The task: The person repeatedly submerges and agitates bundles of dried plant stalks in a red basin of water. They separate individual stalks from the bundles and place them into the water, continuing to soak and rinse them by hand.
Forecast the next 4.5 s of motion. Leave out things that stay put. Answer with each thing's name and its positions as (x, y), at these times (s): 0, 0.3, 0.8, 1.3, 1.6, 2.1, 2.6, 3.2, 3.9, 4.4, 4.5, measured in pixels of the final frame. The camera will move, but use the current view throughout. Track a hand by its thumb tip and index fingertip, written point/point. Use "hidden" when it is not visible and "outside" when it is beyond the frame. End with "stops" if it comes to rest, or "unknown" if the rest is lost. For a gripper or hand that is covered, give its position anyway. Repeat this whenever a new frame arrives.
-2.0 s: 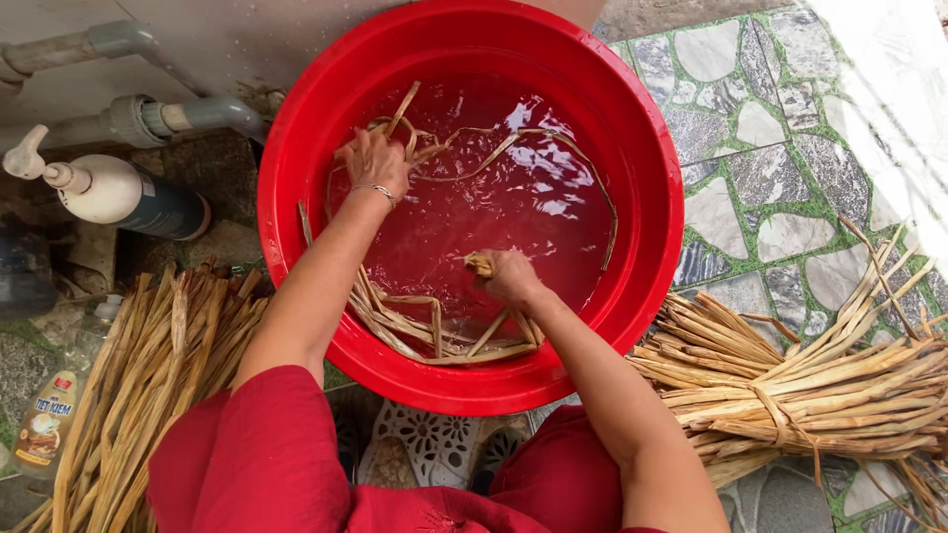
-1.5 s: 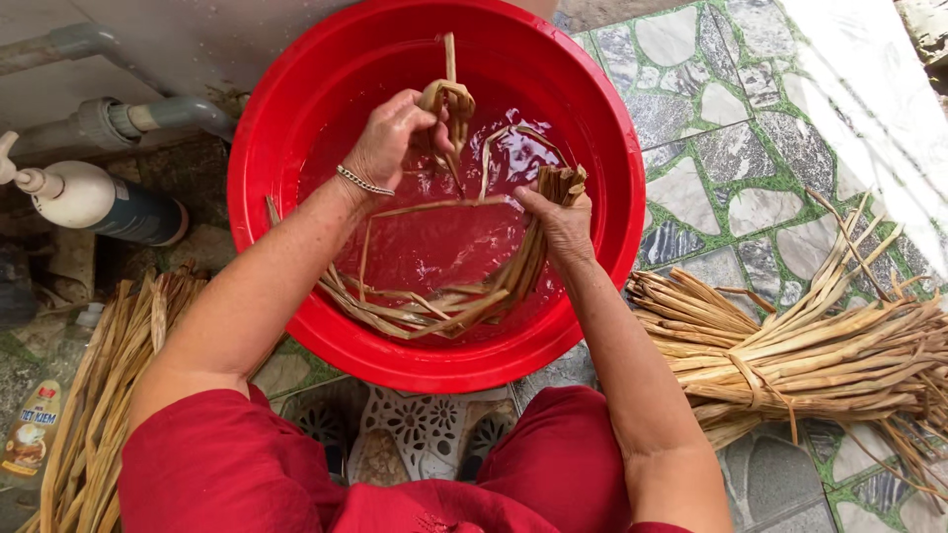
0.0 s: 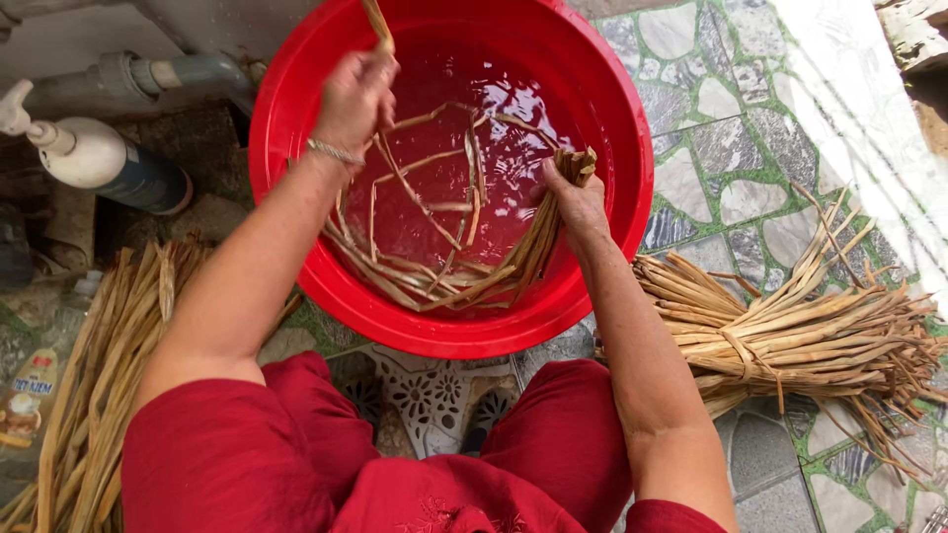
bunch of wet plant stalks: (474, 284) (475, 275) (499, 271) (494, 277) (497, 281) (496, 259) (536, 237) (545, 230) (508, 225) (459, 283) (450, 305)
left hand: (391, 61)/(394, 66) (487, 162)/(500, 160) (514, 207)/(527, 194) (525, 205)/(535, 197) (545, 190)/(537, 198) (541, 192)/(533, 200) (521, 247)/(513, 248) (454, 277)/(444, 278) (442, 251)/(476, 202) (418, 258)/(418, 233) (460, 226)/(467, 209)
right hand: (544, 162)/(545, 167) (553, 146)/(546, 138) (576, 155)/(575, 146) (568, 164)/(574, 154) (555, 165)/(551, 155) (599, 145)/(600, 142) (684, 164)/(681, 168) (732, 191)/(735, 194) (615, 174)/(622, 161) (539, 216)/(544, 219) (522, 227)/(528, 227)

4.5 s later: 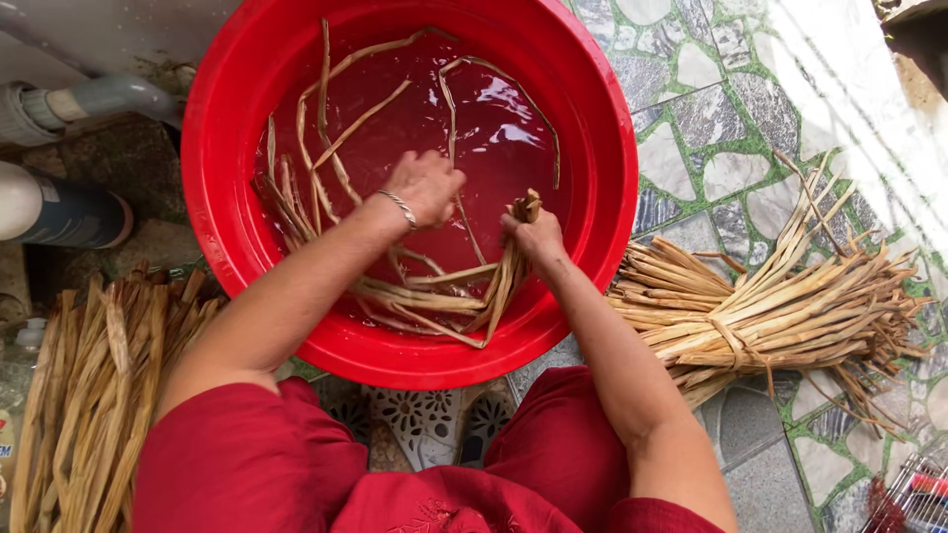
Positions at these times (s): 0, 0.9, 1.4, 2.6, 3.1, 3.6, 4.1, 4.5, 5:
bunch of wet plant stalks: (437, 301) (434, 304) (424, 295) (526, 203) (550, 195) (578, 209) (580, 214) (530, 223) (483, 231)
left hand: (440, 216)/(447, 196) (416, 165)/(438, 155) (429, 215)/(426, 218) (504, 219)/(494, 223) (423, 241)/(416, 241) (419, 205)/(447, 172) (385, 141)/(388, 150) (276, 61)/(285, 38) (439, 205)/(486, 188)
right hand: (507, 212)/(514, 211) (510, 219)/(503, 208) (522, 195)/(527, 193) (663, 119)/(673, 120) (772, 147)/(757, 153) (780, 143)/(770, 147) (783, 141)/(777, 154) (737, 111)/(739, 123) (607, 106)/(596, 100)

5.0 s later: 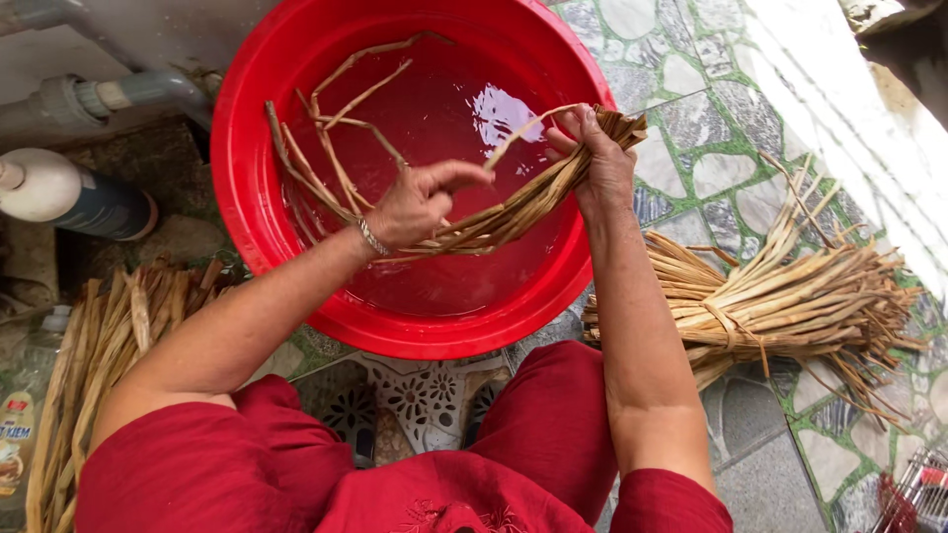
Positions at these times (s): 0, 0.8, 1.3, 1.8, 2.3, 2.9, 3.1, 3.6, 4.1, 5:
bunch of wet plant stalks: (481, 230) (468, 254) (455, 232) (483, 191) (411, 225) (421, 196) (454, 162) (523, 107) (439, 151) (179, 439)
left hand: (442, 201)/(484, 184) (519, 146)/(525, 144) (446, 206)/(440, 214) (368, 191)/(365, 156) (379, 232)/(399, 199) (380, 217)/(391, 198) (375, 201)/(383, 184) (381, 110)/(367, 114) (331, 177)/(321, 159) (239, 504)/(129, 463)
right hand: (587, 113)/(578, 109) (531, 134)/(527, 127) (597, 129)/(596, 128) (666, 132)/(659, 136) (482, 174)/(493, 174) (531, 148)/(535, 139) (605, 85)/(608, 84) (825, 42)/(786, 62) (653, 45)/(646, 64) (188, 326)/(192, 277)

